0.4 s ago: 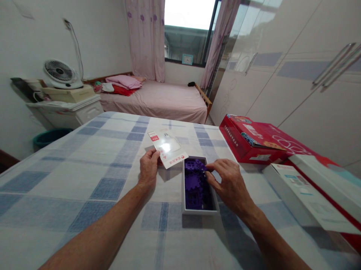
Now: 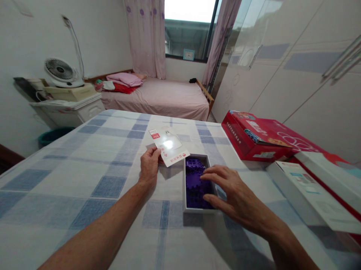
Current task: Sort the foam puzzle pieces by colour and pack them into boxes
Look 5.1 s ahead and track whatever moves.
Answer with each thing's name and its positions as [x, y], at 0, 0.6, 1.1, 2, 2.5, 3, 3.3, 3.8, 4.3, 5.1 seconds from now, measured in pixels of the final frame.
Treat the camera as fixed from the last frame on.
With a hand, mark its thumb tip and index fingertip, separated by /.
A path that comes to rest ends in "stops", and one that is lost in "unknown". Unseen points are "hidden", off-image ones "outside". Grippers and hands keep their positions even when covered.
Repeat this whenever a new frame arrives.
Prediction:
white printed light-bulb card lid: [169, 145] [168, 145] [170, 145] [171, 147] [171, 146] [170, 146] [169, 145] [194, 169] [198, 180] [280, 192]
small white box of purple foam pieces: [199, 184] [196, 184] [196, 187] [196, 187] [196, 187] [196, 187] [196, 187] [196, 187] [197, 205] [275, 207]
left hand: [162, 150]/[162, 147] [162, 149]/[162, 147] [163, 150]/[163, 148] [164, 150]/[164, 147] [164, 150]/[164, 147] [163, 150]/[164, 147] [162, 149]/[163, 147] [183, 167]/[185, 165] [184, 180]/[181, 169] unknown
right hand: [205, 198]/[200, 185] [205, 196]/[201, 185] [201, 187]/[201, 183] [203, 183]/[204, 181] [204, 187]/[202, 181] [201, 190]/[196, 181] [199, 189]/[196, 181] [226, 166]/[222, 156] [212, 191]/[215, 170] [294, 209]/[297, 191]

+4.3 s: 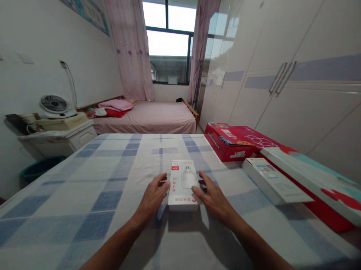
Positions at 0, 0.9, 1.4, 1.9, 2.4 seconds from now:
white printed light-bulb card lid: [184, 181] [249, 181] [252, 177] [250, 178] [250, 175]
small white box of purple foam pieces: [184, 201] [247, 193] [246, 187] stops
right hand: [195, 187]/[197, 171] [259, 192]/[261, 178] [252, 195]/[251, 184] [247, 197]/[250, 193] [257, 202]/[258, 200]

